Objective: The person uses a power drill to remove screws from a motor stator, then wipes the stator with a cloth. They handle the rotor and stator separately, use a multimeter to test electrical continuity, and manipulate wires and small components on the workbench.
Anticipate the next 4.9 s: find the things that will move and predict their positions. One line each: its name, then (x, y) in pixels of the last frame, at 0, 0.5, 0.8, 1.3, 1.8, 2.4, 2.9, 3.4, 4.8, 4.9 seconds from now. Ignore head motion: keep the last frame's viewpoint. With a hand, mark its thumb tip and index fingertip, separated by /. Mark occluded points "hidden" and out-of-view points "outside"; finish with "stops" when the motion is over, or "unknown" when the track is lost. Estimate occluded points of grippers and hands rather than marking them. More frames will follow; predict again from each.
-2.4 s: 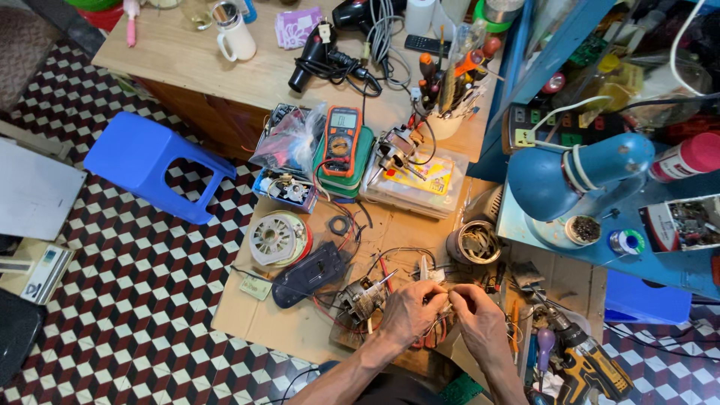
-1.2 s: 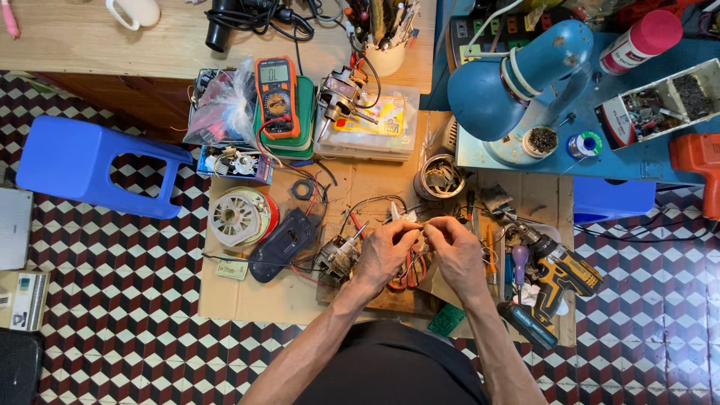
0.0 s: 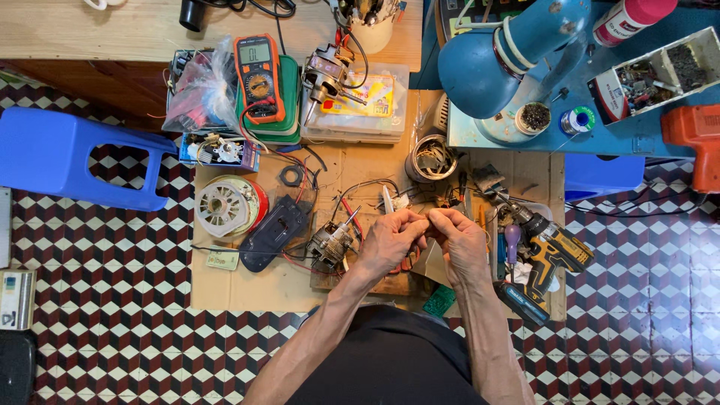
thin yellow and white wires: (429, 220) (448, 222) (425, 224) (413, 222) (419, 219) (419, 213) (419, 214) (420, 215) (432, 229) (431, 228)
left hand: (422, 226)/(424, 230) (400, 220)/(404, 214) (402, 221)/(405, 217) (403, 222)/(405, 218) (410, 219)/(412, 216) (408, 213)/(411, 212) (410, 213)/(415, 215) (409, 212)/(419, 219) (309, 186)/(313, 182) (304, 190)/(309, 186)
right hand: (439, 212)/(434, 213) (474, 201)/(469, 201) (434, 211)/(434, 196) (423, 219)/(416, 211) (427, 214)/(417, 213) (430, 209)/(422, 207) (429, 212)/(421, 211) (432, 212)/(424, 211) (465, 230)/(450, 220) (458, 222)/(444, 217)

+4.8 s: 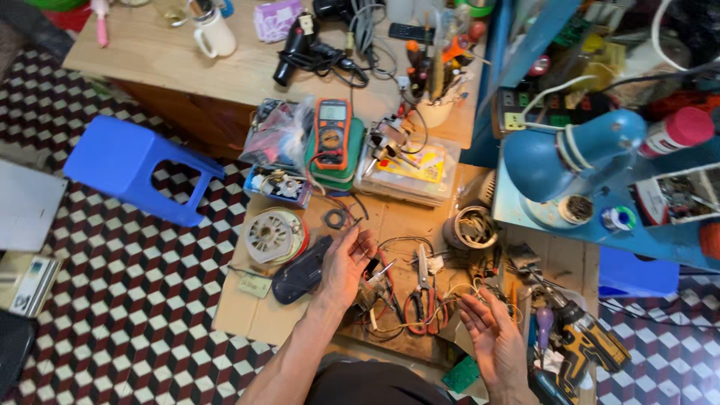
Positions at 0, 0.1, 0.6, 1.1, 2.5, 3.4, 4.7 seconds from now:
thin yellow and white wires: (464, 295) (462, 294) (423, 266) hidden hidden hidden hidden
left hand: (354, 231)/(358, 227) (348, 233)/(353, 231) (323, 244)/(329, 246) (316, 245)/(326, 243) (322, 235)/(328, 238) (325, 238)/(332, 243) (286, 241)/(295, 242)
right hand: (498, 302)/(482, 290) (492, 293)/(477, 285) (433, 271)/(424, 265) (365, 166)/(370, 160) (349, 149)/(359, 151) (355, 149)/(363, 158) (278, 190)/(280, 190)

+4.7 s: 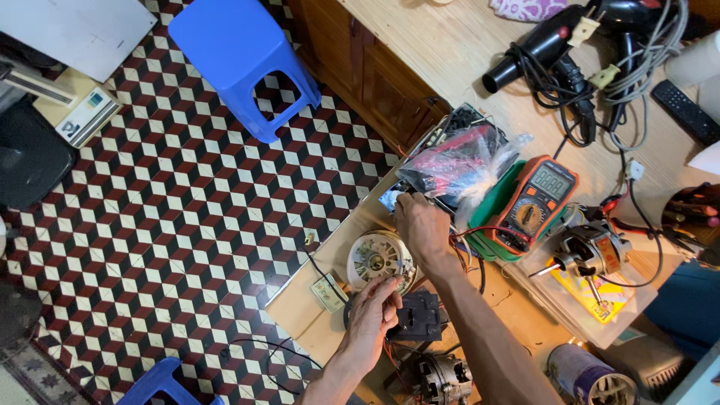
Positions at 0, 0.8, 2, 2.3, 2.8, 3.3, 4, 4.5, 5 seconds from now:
crumpled white tissue: hidden (406, 195) (417, 204) (422, 204) (487, 332) (433, 379) (429, 385) (426, 328) (421, 370)
left hand: (392, 283)/(398, 285) (381, 288)/(389, 291) (400, 209)/(404, 194) (396, 197)/(393, 198) (354, 215)/(360, 207) (431, 356)/(455, 353) (429, 380)/(451, 377) (430, 330)/(438, 315) (424, 383)/(420, 385)
right hand: (402, 207)/(404, 206) (424, 204)/(429, 202) (433, 212)/(436, 207) (435, 206)/(438, 209) (505, 317)/(496, 332) (439, 381)/(442, 368) outside outside/(441, 396) (439, 373)/(437, 366)

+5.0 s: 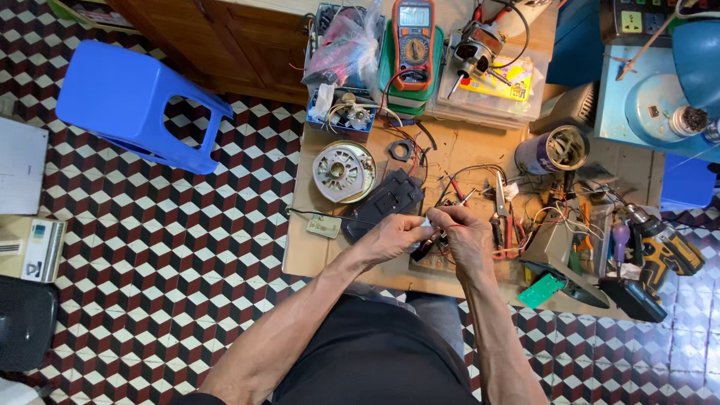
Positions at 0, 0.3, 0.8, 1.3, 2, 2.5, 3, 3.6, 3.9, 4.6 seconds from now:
crumpled white tissue: (424, 225) (405, 209) (389, 195) (409, 216) (291, 197) (293, 225) (302, 241) (362, 231) (357, 233) (346, 238)
dark plastic cover plate: (384, 204) (384, 204) (384, 204) (384, 204) (384, 204) (384, 204) (384, 204) (389, 199) (396, 192) (360, 211)
left hand: (429, 228)/(431, 237) (414, 209)/(417, 213) (392, 179)/(397, 182) (409, 223)/(415, 224) (288, 182)/(299, 190) (307, 207)/(301, 217) (306, 217)/(307, 220) (370, 240)/(358, 222) (396, 228)/(368, 181) (363, 245)/(321, 215)
right hand: (434, 212)/(432, 212) (440, 218)/(429, 210) (408, 238)/(426, 215) (408, 237)/(425, 212) (438, 248)/(453, 236) (442, 249)/(439, 240) (452, 256)/(449, 247) (455, 244)/(450, 237) (461, 246)/(457, 240) (474, 227)/(468, 222)

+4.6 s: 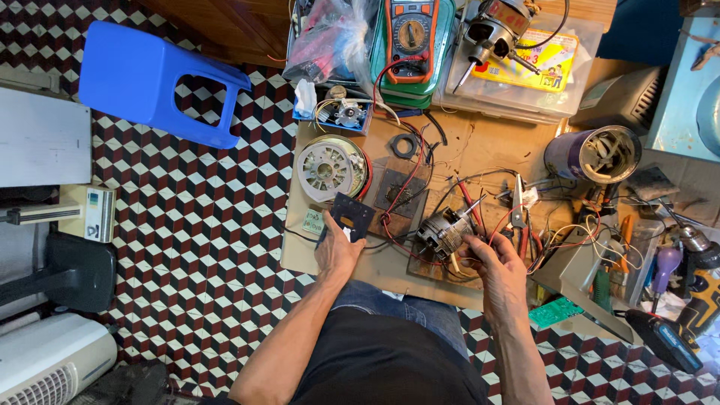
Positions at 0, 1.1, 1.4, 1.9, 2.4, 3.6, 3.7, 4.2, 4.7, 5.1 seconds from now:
crumpled white tissue: (347, 233) (369, 203) (383, 209) (383, 202) (391, 226) (416, 212) (427, 215) (428, 186) (417, 137) (418, 152)
dark plastic cover plate: (348, 219) (325, 242) stops
red multimeter probe: (469, 202) (479, 195) (481, 216) (444, 208) (382, 195) (454, 221) (456, 223) (479, 203) (514, 222) (511, 213)
black multimeter probe: hidden hidden hidden hidden (423, 220) (429, 232) (443, 227) (466, 213) (486, 244) (486, 237)
small black capacitor: hidden (472, 177) (443, 146) (443, 146) (443, 146) (443, 146) (443, 146) (443, 146) (436, 152) (433, 170)
left hand: (364, 241)/(322, 208) (384, 191)/(382, 201) (400, 199)/(396, 216) (402, 189)/(398, 201) (407, 216)/(425, 222) (417, 203)/(432, 200) (430, 211)/(445, 212) (427, 183)/(430, 181) (437, 130)/(425, 131) (440, 145)/(440, 143)
right hand: (477, 242)/(473, 233) (476, 203)/(487, 195) (406, 232)/(410, 241) (392, 242)/(400, 231) (463, 189)/(441, 190) (435, 238)/(435, 224) (439, 231)/(441, 222) (462, 207)/(455, 223) (500, 234)/(486, 233) (496, 223)/(487, 220)

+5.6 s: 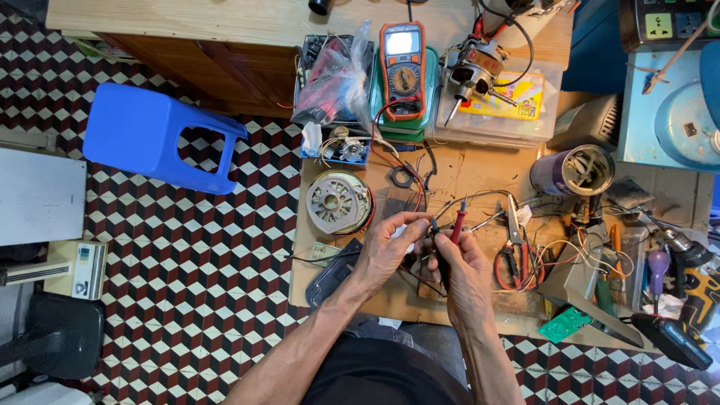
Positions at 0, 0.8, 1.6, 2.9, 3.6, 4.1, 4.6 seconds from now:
crumpled white tissue: (399, 234) (395, 254) (392, 261) (388, 258) (387, 258) (386, 258) (383, 252)
red multimeter probe: (458, 225) (440, 239) (451, 245) (451, 250) (430, 280) (430, 281) (427, 274)
black multimeter probe: (439, 250) (422, 268) (407, 301) (397, 297) (399, 292) (399, 291) (396, 283)
small black capacitor: (430, 227) (416, 243) (429, 252) (423, 254) (423, 257) (423, 255) (417, 248)
left hand: (420, 225)/(429, 221) (406, 236)/(418, 231) (422, 273)/(424, 271) (415, 265)/(415, 264) (413, 257)/(412, 256) (411, 256)/(412, 256) (408, 246)/(406, 246)
right hand: (444, 237)/(440, 234) (429, 253)/(423, 249) (451, 250)/(447, 228) (436, 248)/(427, 246) (440, 262)/(426, 243) (440, 261)/(427, 241) (432, 251)/(423, 231)

